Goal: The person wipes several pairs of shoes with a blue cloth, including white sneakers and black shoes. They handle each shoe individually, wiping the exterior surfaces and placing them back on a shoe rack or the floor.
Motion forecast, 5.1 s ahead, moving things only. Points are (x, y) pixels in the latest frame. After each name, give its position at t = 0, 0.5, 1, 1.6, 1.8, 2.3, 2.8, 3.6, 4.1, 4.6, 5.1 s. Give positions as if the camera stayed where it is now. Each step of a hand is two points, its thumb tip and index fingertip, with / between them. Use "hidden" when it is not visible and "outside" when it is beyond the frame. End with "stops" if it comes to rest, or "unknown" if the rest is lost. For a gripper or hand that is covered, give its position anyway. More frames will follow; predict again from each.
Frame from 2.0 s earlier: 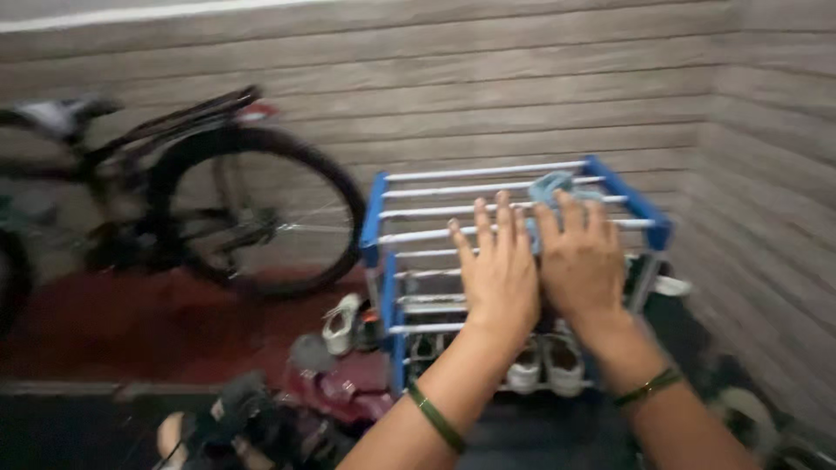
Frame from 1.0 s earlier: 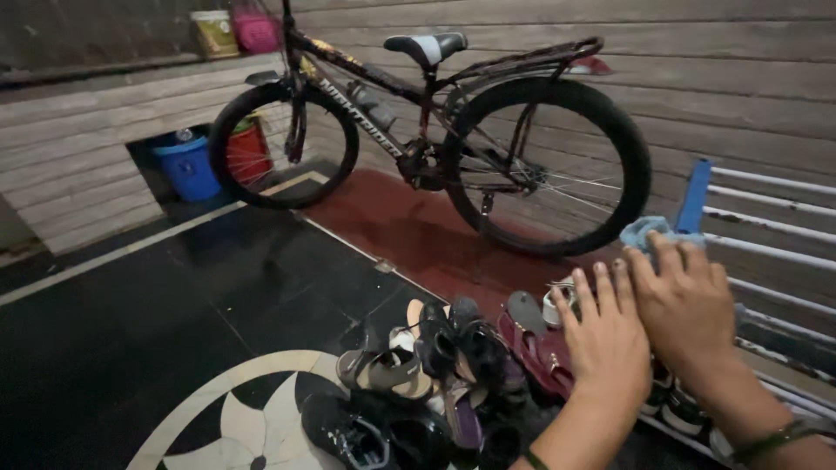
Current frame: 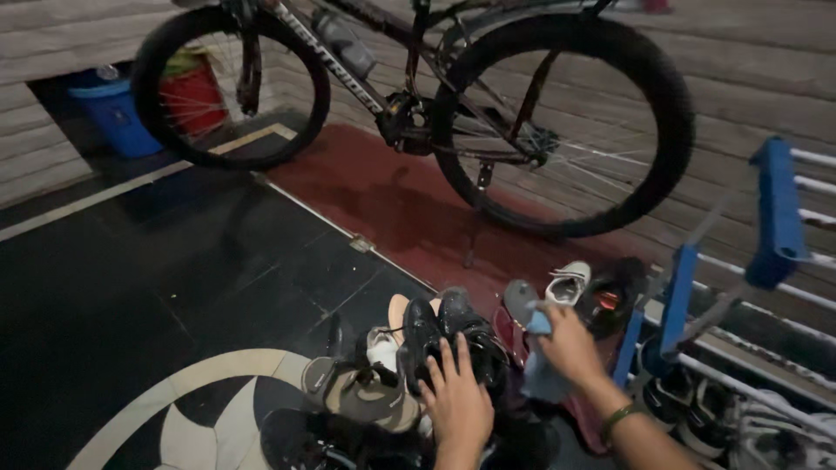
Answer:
blue cloth: (541, 355) (498, 366) (502, 369) (554, 337) (540, 332) (528, 341) (450, 326) (601, 318) (587, 354) (630, 397) (623, 349)
black velcro shoe: (470, 339) (470, 329) (461, 321) (493, 362) (472, 352) (438, 301) (439, 304) (510, 294) (486, 320) (515, 315) (585, 358)
black leather shoe: (421, 342) (430, 338) (441, 353) (521, 459) (530, 462) stops
left hand: (484, 389)/(456, 336) (482, 405)/(470, 367) (470, 355)/(423, 338) (505, 450)/(485, 420) (481, 392)/(470, 372) (479, 339)/(391, 313) (449, 373)/(386, 334) (513, 356)/(433, 312) (467, 373)/(531, 354) (514, 372)/(507, 335) (582, 392)/(573, 354)
right hand: (541, 340)/(538, 306) (501, 363)/(505, 341) (505, 354)/(496, 325) (570, 377)/(546, 341) (556, 369)/(532, 333) (518, 346)/(518, 316) (508, 386)/(457, 355) (602, 343)/(605, 294) (604, 408)/(579, 352) (662, 411)/(627, 361) (635, 393)/(605, 343)

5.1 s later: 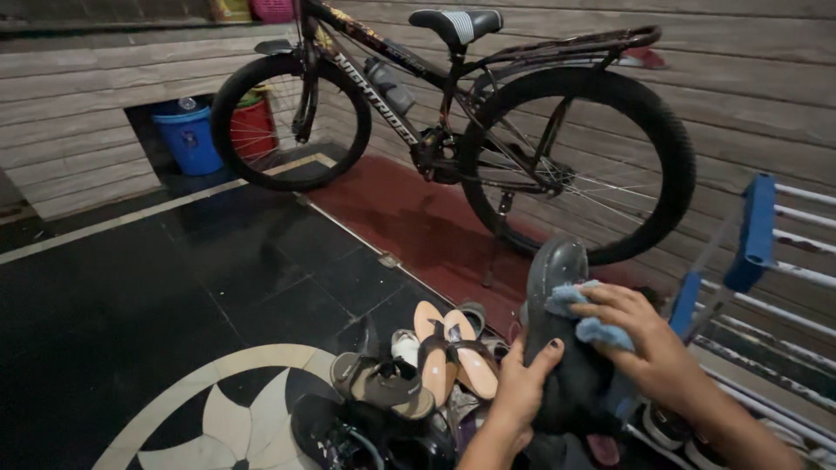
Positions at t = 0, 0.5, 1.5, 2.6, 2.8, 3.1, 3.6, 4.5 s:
blue cloth: (588, 315) (565, 314) (575, 266) (599, 230) (576, 237) (552, 242) (571, 196) (592, 213)
black velcro shoe: (568, 339) (554, 348) (576, 325) (585, 298) (578, 300) (563, 306) (566, 288) (534, 268)
left hand: (558, 343)/(554, 324) (549, 355)/(543, 343) (574, 328)/(532, 290) (590, 291)/(539, 249) (575, 292)/(530, 256) (557, 291)/(522, 246) (540, 286)/(527, 239) (503, 271)/(500, 237)
right hand: (597, 347)/(576, 310) (586, 348)/(551, 314) (582, 283)/(572, 250) (614, 250)/(600, 214) (599, 269)/(566, 243) (583, 268)/(547, 240) (600, 233)/(563, 204) (610, 227)/(584, 207)

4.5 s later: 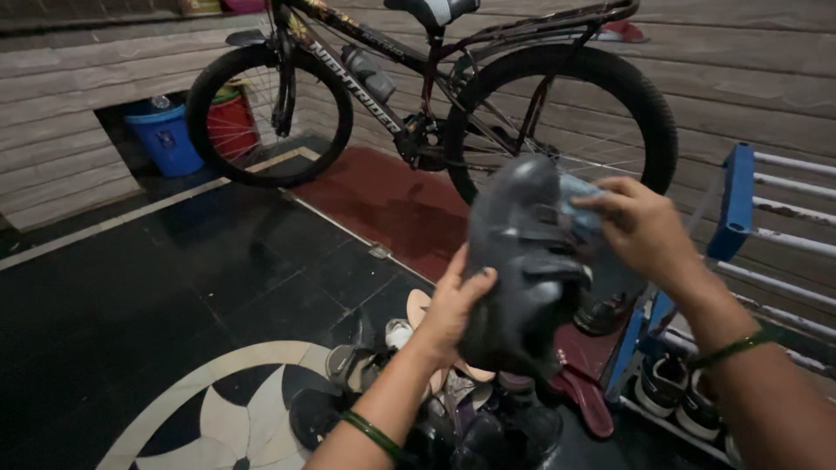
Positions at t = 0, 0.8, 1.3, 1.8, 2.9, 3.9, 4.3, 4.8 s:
blue cloth: (581, 209) (570, 167) (584, 184) (571, 191) (557, 242) (547, 249) (560, 246) (586, 243)
black velcro shoe: (522, 268) (525, 263) (527, 245) (511, 246) (519, 246) (499, 245) (507, 240) (490, 243)
left hand: (490, 271)/(487, 236) (479, 254)/(524, 258) (482, 243)/(545, 253) (473, 245)/(536, 257) (488, 248)/(490, 227) (466, 244)/(477, 227) (476, 245)/(476, 223) (461, 244)/(454, 223)
right hand: (601, 223)/(573, 203) (583, 188)/(569, 154) (589, 184)/(582, 144) (574, 213)/(568, 166) (571, 237)/(552, 204) (547, 279)/(538, 264) (556, 295)/(553, 291) (593, 253)/(588, 225)

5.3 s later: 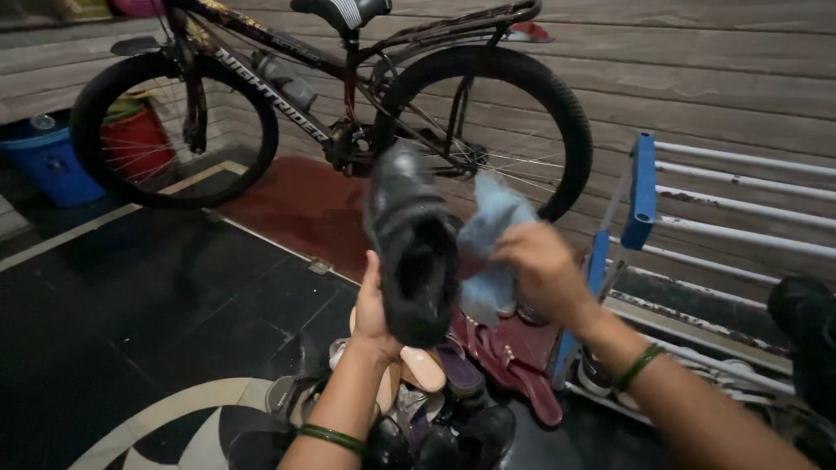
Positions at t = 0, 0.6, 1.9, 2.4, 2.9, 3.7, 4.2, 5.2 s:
blue cloth: (492, 242) (503, 231) (501, 171) (484, 246) (612, 275) (777, 420) (660, 326) (598, 333)
black velcro shoe: (411, 245) (438, 250) (470, 247) (422, 224) (510, 247) (671, 352) (635, 284) (621, 282)
left hand: (368, 253)/(422, 246) (389, 254)/(447, 260) (424, 251)/(486, 249) (387, 246)/(412, 220) (485, 272)/(493, 243) (657, 350)/(635, 346) (636, 343)/(610, 305) (588, 372)/(566, 329)
right hand: (508, 266)/(499, 262) (528, 228)/(507, 201) (516, 213)/(509, 176) (517, 272)/(477, 256) (602, 290)/(595, 273) (764, 383)/(767, 389) (666, 303)/(664, 311) (597, 343)/(602, 332)

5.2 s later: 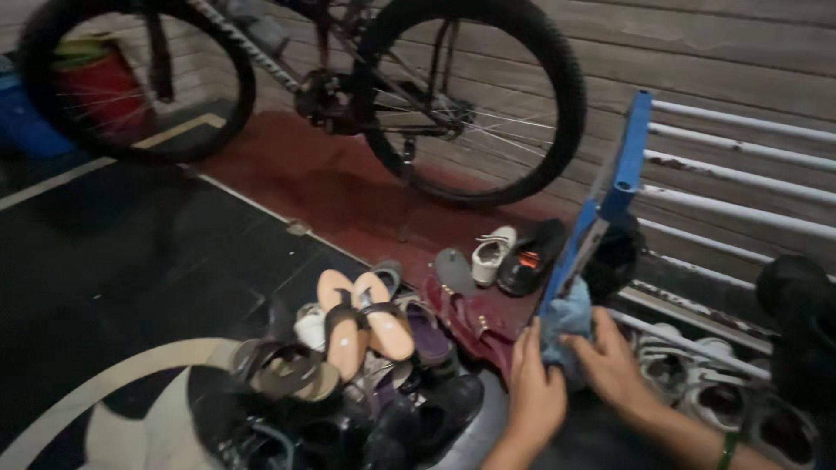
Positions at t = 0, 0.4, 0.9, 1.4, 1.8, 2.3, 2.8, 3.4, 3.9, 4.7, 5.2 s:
blue cloth: (568, 322) (412, 327) (382, 333) (311, 404) (385, 363) (328, 414) (358, 382) (494, 247) (429, 304) (364, 336) (430, 210)
black velcro shoe: (327, 424) (327, 424) (327, 424) (327, 424) (327, 424) (327, 424) (324, 384) (404, 282) (406, 326) (420, 335) (379, 357)
olive-brown strap sandal: (287, 369) (287, 369) (287, 369) (255, 389) (293, 366) (297, 328) stops
left hand: (553, 365)/(532, 317) (402, 362)/(398, 338) (323, 396)/(322, 373) (294, 456)/(269, 429) (295, 466)/(268, 434) (298, 464)/(275, 430) (284, 433)/(257, 424) (363, 304)/(371, 282) (387, 355)/(364, 323) (384, 375)/(390, 353) (338, 393)/(393, 378)
right hand: (566, 333)/(573, 321) (408, 326)/(402, 317) (388, 329)/(386, 320) (317, 405)/(306, 389) (386, 372)/(383, 350) (336, 417)/(330, 400) (351, 393)/(360, 380) (475, 225)/(485, 201) (452, 370)/(403, 325) (412, 362)/(363, 365) (454, 211)/(431, 176)

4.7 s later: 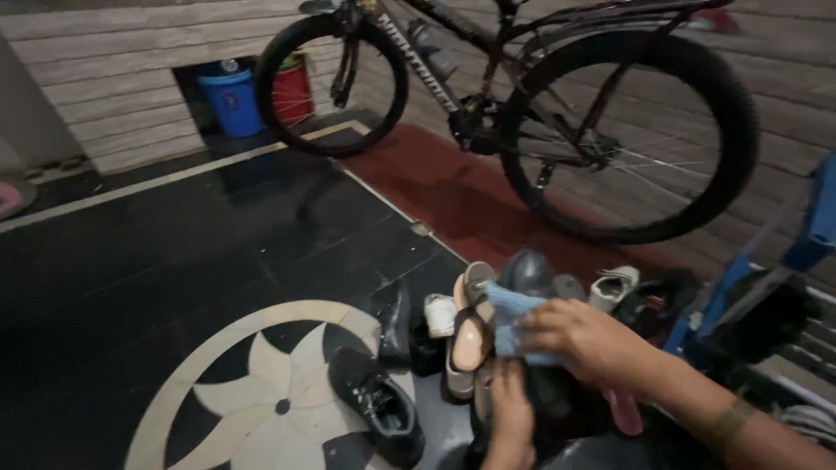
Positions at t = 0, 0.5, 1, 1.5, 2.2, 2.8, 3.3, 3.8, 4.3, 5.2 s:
blue cloth: (520, 321) (595, 231) (597, 327) (623, 314) (608, 281) (571, 282) (553, 314) (479, 391) (485, 359) (527, 379)
black velcro shoe: (538, 339) (504, 344) (525, 360) (587, 358) (519, 346) (453, 363) (471, 376) (453, 357) (470, 378) (475, 379)
left hand: (512, 363)/(515, 347) (480, 364)/(526, 365) (498, 370)/(531, 378) (513, 348)/(516, 365) (489, 344)/(507, 335) (432, 325)/(461, 319) (434, 338)/(457, 328) (429, 348)/(472, 341) (447, 351)/(468, 338) (459, 357)/(486, 343)
right hand: (559, 351)/(517, 344) (619, 235)/(602, 204) (576, 292)/(571, 291) (583, 291)/(603, 298) (637, 231)/(608, 239) (613, 307)/(578, 272) (569, 329)/(540, 306) (521, 448)/(486, 435) (519, 402)/(480, 382) (548, 410)/(518, 386)

